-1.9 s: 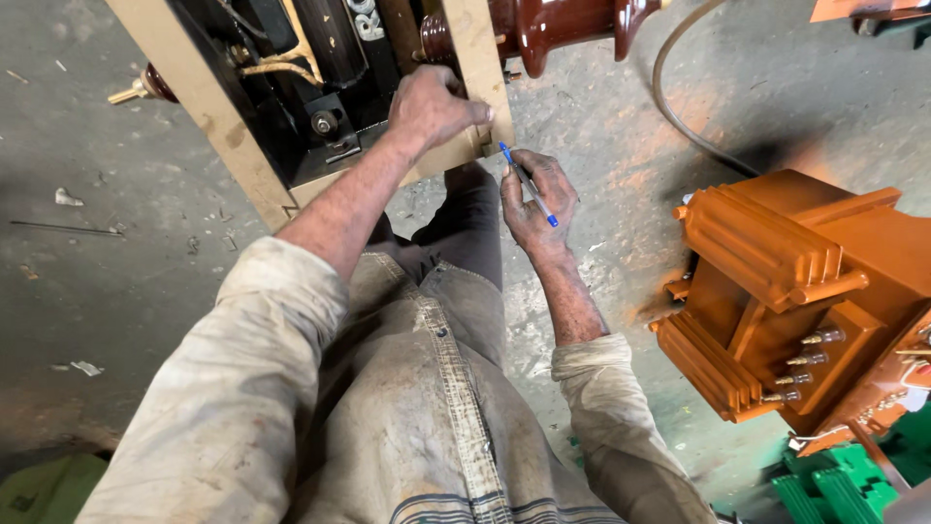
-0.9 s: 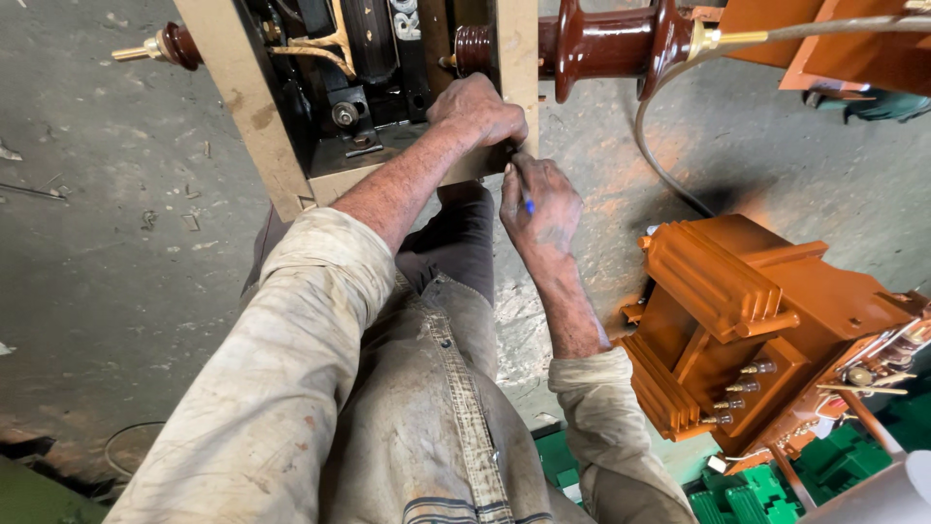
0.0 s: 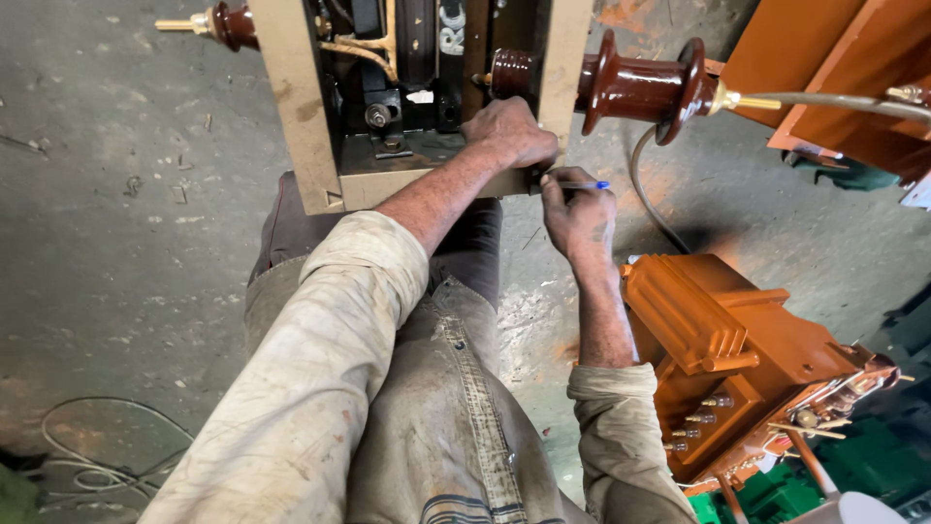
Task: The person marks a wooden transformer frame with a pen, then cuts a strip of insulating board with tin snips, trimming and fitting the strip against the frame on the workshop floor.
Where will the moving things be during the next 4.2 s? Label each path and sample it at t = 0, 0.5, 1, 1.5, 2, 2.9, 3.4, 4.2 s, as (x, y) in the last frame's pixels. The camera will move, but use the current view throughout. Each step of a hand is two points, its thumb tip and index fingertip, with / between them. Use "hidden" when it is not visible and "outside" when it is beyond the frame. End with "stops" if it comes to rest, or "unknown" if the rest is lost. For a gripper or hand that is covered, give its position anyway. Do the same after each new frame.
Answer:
blue and clear ballpoint pen: (576, 183) (582, 192) (588, 230) (528, 242) (520, 246) (531, 228) (537, 232) (538, 230)
left hand: (542, 150)/(525, 135) (543, 164)/(530, 146) (544, 169)/(528, 147) (539, 174)/(521, 150) stops
right hand: (546, 177)/(553, 174) (553, 181)/(555, 182) (566, 206)/(569, 200) (522, 219)/(533, 205) (518, 227)/(527, 215) (525, 205)/(540, 196) stops

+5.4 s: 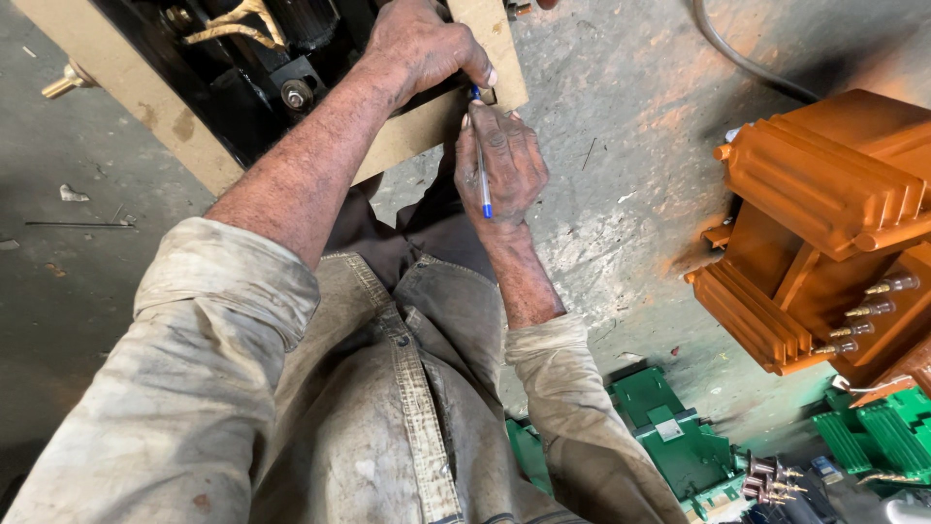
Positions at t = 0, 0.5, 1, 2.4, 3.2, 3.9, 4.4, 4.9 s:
blue and clear ballpoint pen: (480, 153) (487, 158) (490, 162) (534, 91) (489, 150) (626, 214) (727, 286) hidden
short tan insulating board strip: (371, 150) (371, 150) (371, 150) (371, 129) (375, 132) (401, 231) (364, 238) (32, 392)
left hand: (485, 83)/(467, 44) (485, 83)/(462, 51) (485, 84)/(459, 51) (410, 165)/(401, 124) (401, 143)/(402, 121) (443, 243)/(455, 189) (377, 285)/(349, 260) (67, 440)/(37, 416)
right hand: (470, 120)/(476, 102) (482, 123)/(484, 110) (482, 126)/(484, 115) (513, 66)/(516, 49) (467, 130)/(466, 115) (607, 208)/(597, 200) (602, 277)/(604, 174) unknown

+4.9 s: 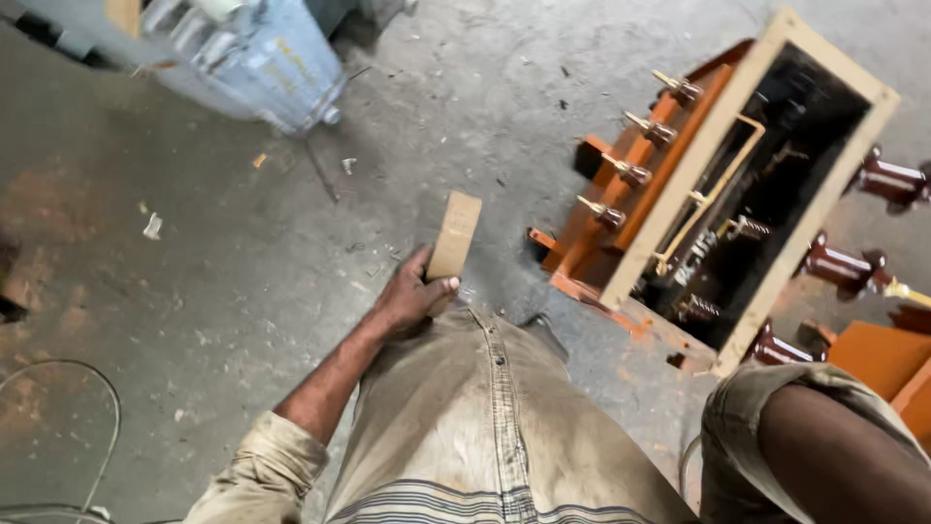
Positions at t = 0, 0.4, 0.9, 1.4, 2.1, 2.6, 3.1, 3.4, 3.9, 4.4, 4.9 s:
short tan insulating board strip: (448, 250) (359, 192) (331, 74) outside (315, 44) (504, 146) (531, 188) (480, 159) (460, 124) (438, 151) (438, 176)
tin snips with teal handles: hidden hidden outside outside (437, 145) (540, 251) (549, 293) (508, 277) (501, 261) (500, 260) (560, 189)
left hand: (453, 284)/(447, 260) (369, 207)/(372, 198) (334, 74)/(346, 81) outside (334, 32)/(366, 64) (532, 152)/(525, 171) (555, 201)/(536, 222) (508, 179)/(501, 201) (484, 145)/(483, 172) (477, 175)/(474, 198) (445, 198)/(471, 188)
right hand: (863, 345)/outside (528, 13)/outside outside outside (430, 248)/(418, 233) (512, 367)/(495, 350) (492, 400)/(479, 386) (450, 365)/(444, 356) (452, 334)/(439, 321) (455, 331)/(447, 313) (485, 273)/(471, 255)

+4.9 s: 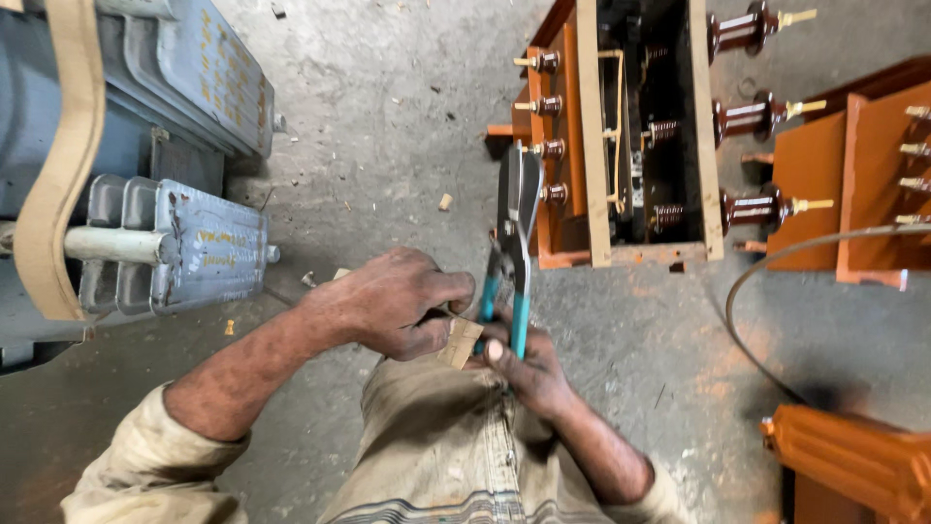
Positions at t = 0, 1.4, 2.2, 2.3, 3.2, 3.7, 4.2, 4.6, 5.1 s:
short tan insulating board strip: (422, 317) (362, 170) (361, 171) (367, 180) (325, 153) (315, 146) (313, 143) (315, 128) (317, 135)
tin snips with teal handles: (512, 250) (458, 326) (441, 334) (442, 334) (446, 328) (439, 326) (439, 326) (440, 319) (435, 313)
left hand: (437, 326)/(450, 305) (310, 157)/(408, 133) (314, 177)/(416, 158) (319, 178)/(418, 160) (268, 165)/(382, 113) (273, 182)/(372, 98) (286, 189)/(378, 102) (301, 185)/(381, 100) (307, 182)/(383, 113)
right hand: (498, 349)/(475, 337) (503, 433)/(457, 406) (487, 441)/(443, 417) (486, 440)/(444, 418) (474, 416)/(462, 419) (456, 425)/(445, 420) (461, 433)/(440, 426) (455, 426)/(437, 420) (449, 404)/(440, 402)

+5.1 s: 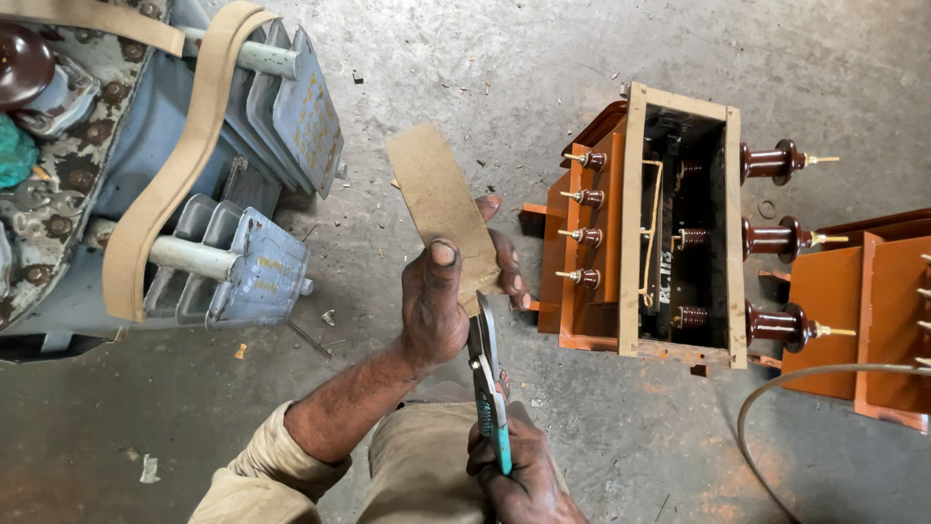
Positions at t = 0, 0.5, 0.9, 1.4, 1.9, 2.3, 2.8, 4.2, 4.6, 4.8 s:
short tan insulating board strip: (444, 213) (378, 241) (446, 261) (441, 264) (429, 265) (418, 265) (429, 199) (503, 269) (506, 277) (519, 275)
tin snips with teal handles: (487, 378) (497, 372) (514, 362) (516, 364) (511, 358) (503, 357) (496, 364) (473, 383) (471, 388) (463, 387)
left hand: (438, 251)/(492, 201) (456, 251)/(465, 242) (497, 278)/(501, 276) (501, 283)/(506, 280) (497, 283)/(502, 282) (490, 280)/(494, 278) (416, 245)/(446, 226) (468, 257)/(517, 278) (468, 273)/(516, 293) (463, 273)/(511, 295)
right hand: (484, 473)/(478, 468) (491, 440)/(482, 440) (506, 470)/(489, 454) (501, 474)/(486, 456) (494, 458)/(478, 444) (487, 440)/(475, 432) (492, 461)/(484, 450) (488, 484)/(467, 471) (475, 467)/(464, 464) (477, 459)/(470, 455)

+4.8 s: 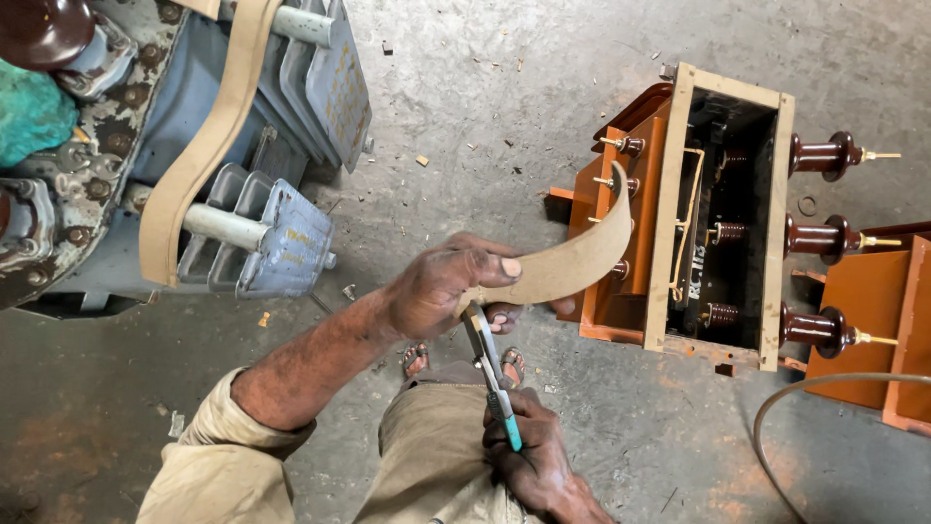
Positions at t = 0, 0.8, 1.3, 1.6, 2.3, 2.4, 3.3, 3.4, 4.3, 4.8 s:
short tan insulating board strip: (567, 268) (573, 291) (638, 346) (660, 361) (559, 364) (540, 360) (510, 339) (508, 340) (478, 299) (446, 273)
tin snips with teal handles: (490, 374) (623, 324) (708, 343) (673, 367) (596, 397) (579, 392) (532, 384) (530, 385) (552, 351) (562, 371)
left hand: (510, 263)/(556, 288) (526, 359)/(574, 336) (634, 387)/(642, 350) (682, 352)/(675, 334) (594, 360)/(592, 353) (582, 356)/(580, 356) (539, 349)/(531, 354) (535, 351)/(529, 358) (494, 302)/(500, 269) (476, 270)/(478, 280)
right hand: (502, 447)/(495, 443) (578, 406)/(556, 373) (645, 416)/(636, 396) (638, 447)/(631, 426) (619, 515)/(587, 507) (590, 492)/(564, 479) (549, 377)/(555, 369) (545, 376)/(552, 375) (538, 493)/(513, 463) (538, 468)/(514, 441)

